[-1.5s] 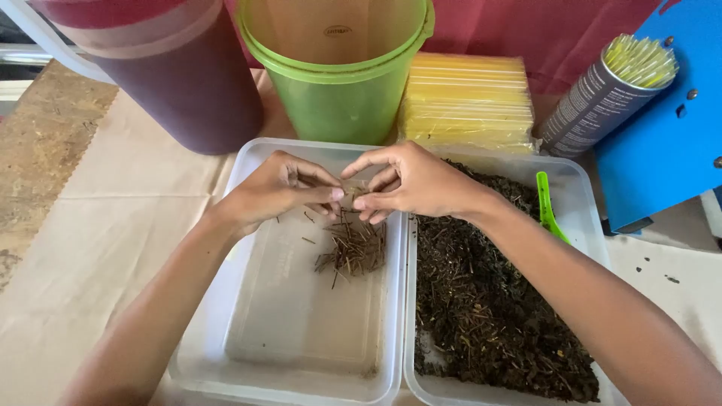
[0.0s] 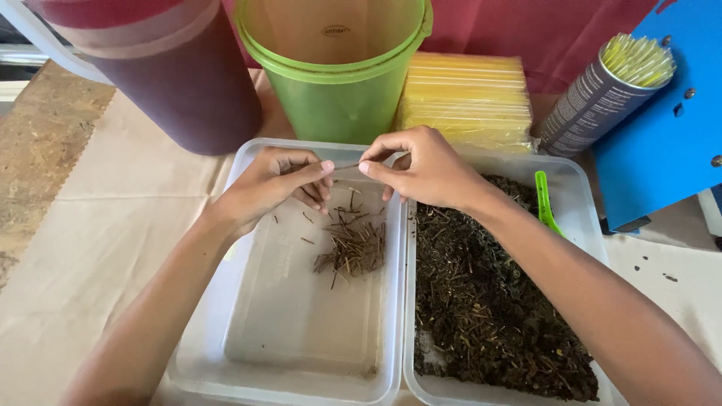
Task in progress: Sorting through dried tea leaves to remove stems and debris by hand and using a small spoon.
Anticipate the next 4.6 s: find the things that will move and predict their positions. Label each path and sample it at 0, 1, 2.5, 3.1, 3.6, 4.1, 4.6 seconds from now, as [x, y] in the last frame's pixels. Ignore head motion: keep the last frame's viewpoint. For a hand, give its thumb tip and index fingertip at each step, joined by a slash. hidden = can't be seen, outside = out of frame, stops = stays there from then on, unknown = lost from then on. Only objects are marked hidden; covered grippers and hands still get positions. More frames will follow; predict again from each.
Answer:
small bunch of brown tea stems: hidden hidden [346, 234] [342, 225] [342, 211] [343, 205] [346, 197]
left hand: [331, 166]/[334, 187] [362, 257]/[357, 224] [333, 247]/[323, 241] [339, 228]/[352, 223] [339, 218]/[348, 209] [345, 217]/[346, 205] [338, 207]/[344, 203]
right hand: [369, 170]/[358, 167] [359, 206]/[347, 199] [361, 252]/[373, 230] [362, 229]/[360, 224] [364, 218]/[357, 208] [359, 209]/[352, 202] [366, 201]/[356, 190]

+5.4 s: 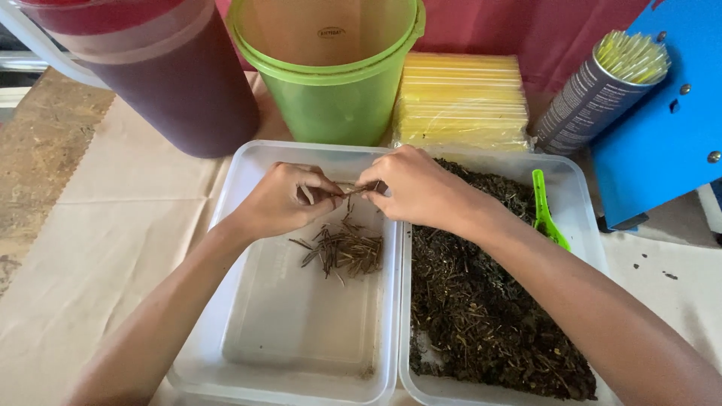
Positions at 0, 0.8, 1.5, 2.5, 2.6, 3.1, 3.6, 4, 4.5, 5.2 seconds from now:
small bunch of brown tea stems: [349, 189] [426, 205] [445, 196] [460, 199] [460, 199] [458, 198] [419, 217] [375, 233] hidden hidden
left hand: [335, 202]/[342, 192] [421, 213]/[424, 204] [438, 193]/[444, 196] [455, 197]/[464, 200] [456, 198]/[463, 200] [450, 194]/[456, 189] [413, 215]/[414, 212] [365, 240]/[367, 236] [420, 224]/[420, 228] [471, 209]/[471, 212]
right hand: [368, 195]/[357, 183] [440, 205]/[433, 205] [461, 201]/[455, 198] [469, 208]/[459, 198] [472, 206]/[463, 202] [471, 208]/[461, 201] [431, 215]/[422, 213] [389, 234]/[381, 225] [437, 213]/[438, 207] [521, 192]/[545, 210]

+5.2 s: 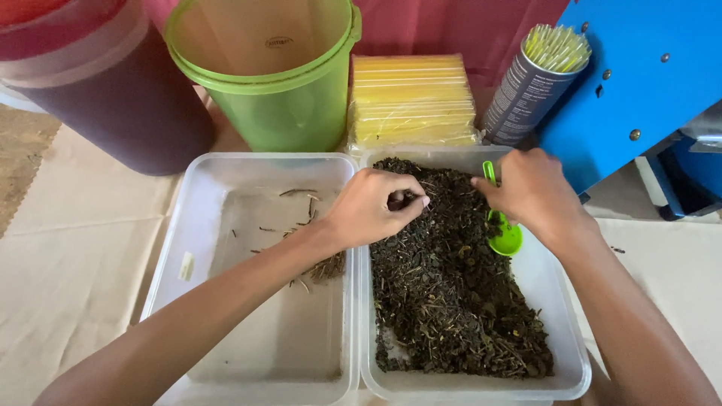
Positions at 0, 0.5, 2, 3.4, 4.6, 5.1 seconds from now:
small green plastic spoon: [499, 217] [491, 176] [511, 291] [467, 249] [467, 255] [468, 257]
left hand: [423, 202]/[424, 205] [426, 179]/[429, 183] [424, 186]/[421, 181] [425, 175]/[423, 193] [423, 201]/[432, 195] [423, 199]/[429, 198]
right hand: [475, 182]/[499, 197] [480, 145]/[479, 136] [474, 266]/[459, 232] [456, 229]/[444, 224] [452, 217]/[447, 209] [453, 259]/[463, 263]

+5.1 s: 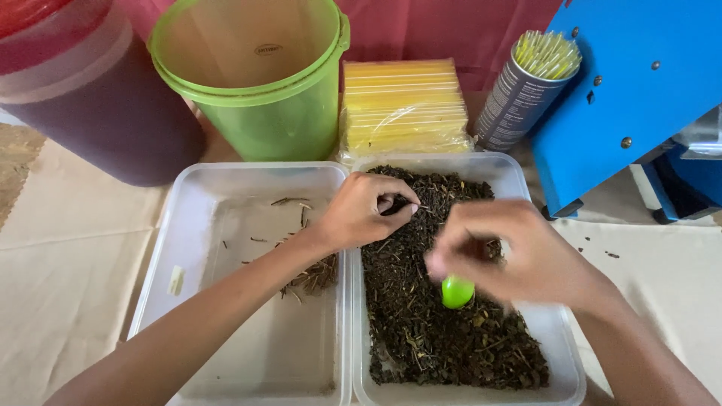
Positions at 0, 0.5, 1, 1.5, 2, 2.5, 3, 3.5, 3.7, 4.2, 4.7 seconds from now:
small green plastic spoon: [457, 288] [457, 288] [457, 288] [457, 288] [457, 288] [457, 288] [457, 288] [457, 288] [457, 288] [457, 288] [471, 265]
left hand: [413, 209]/[419, 207] [418, 204]/[423, 202] [412, 208]/[418, 208] [404, 196]/[405, 197] [326, 239]/[328, 228] [397, 225]/[397, 226] [423, 188]/[429, 183] [409, 171]/[417, 166] [410, 173]/[418, 168] [407, 161]/[416, 157] [405, 168]/[413, 162]
right hand: [440, 274]/[450, 279] [494, 391]/[486, 401] [435, 197]/[433, 197] [413, 199]/[409, 199] [354, 210]/[347, 200] [433, 181]/[431, 180] [457, 197]/[464, 206] [436, 190]/[433, 184] [434, 182]/[433, 176] [442, 220]/[475, 237] [451, 248]/[480, 257]

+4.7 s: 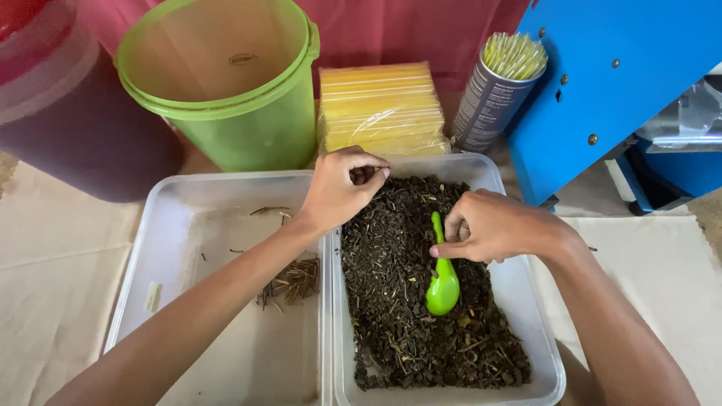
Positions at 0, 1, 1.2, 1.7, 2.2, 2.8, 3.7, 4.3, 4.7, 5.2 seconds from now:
small green plastic spoon: [442, 272] [464, 283] [456, 326] [450, 359] [415, 343] [427, 280] [481, 222] [494, 197] [491, 189] [469, 188]
left hand: [383, 174]/[390, 168] [388, 176]/[394, 171] [388, 176]/[395, 171] [388, 177]/[397, 171] [387, 176]/[397, 171] [389, 177]/[397, 170] [386, 176]/[396, 173] [391, 175]/[396, 171] [390, 178]/[393, 173] [386, 185]/[396, 183]
right hand: [431, 252]/[460, 259] [456, 291]/[450, 295] [465, 332]/[445, 336] [457, 365]/[444, 360] [431, 339]/[433, 348] [438, 282]/[424, 288] [487, 226]/[485, 235] [500, 214]/[509, 198] [508, 206]/[503, 173] [471, 179]/[488, 178]

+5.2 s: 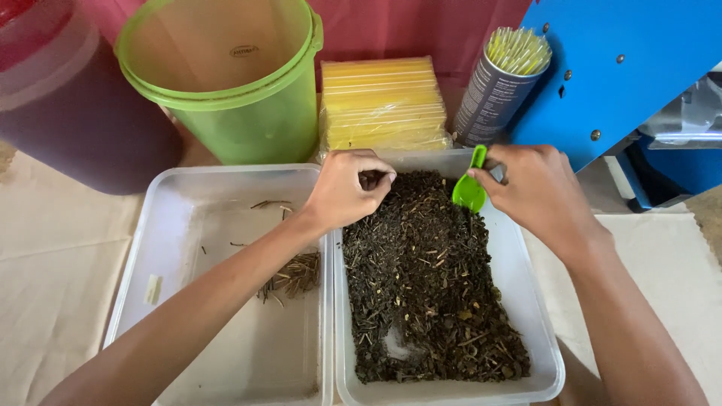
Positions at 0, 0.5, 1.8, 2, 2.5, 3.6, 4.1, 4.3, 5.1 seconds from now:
small green plastic spoon: [472, 183] [466, 165] stops
short tea stem: hidden hidden hidden hidden hidden [454, 196] [427, 192] [396, 181] hidden
left hand: [388, 179]/[397, 177] [395, 173]/[399, 168] [392, 173]/[399, 162] [394, 170]/[401, 157] [390, 172]/[402, 157] [396, 172]/[401, 163] [396, 175]/[406, 169] [394, 178]/[401, 174] [361, 208]/[368, 205]
right hand: [472, 173]/[490, 172] [479, 225]/[472, 207] [477, 214]/[474, 216] [478, 216]/[475, 217] [469, 197]/[451, 186] [457, 203]/[455, 199] [439, 196]/[432, 194] [403, 194]/[400, 186] [382, 196]/[380, 189]

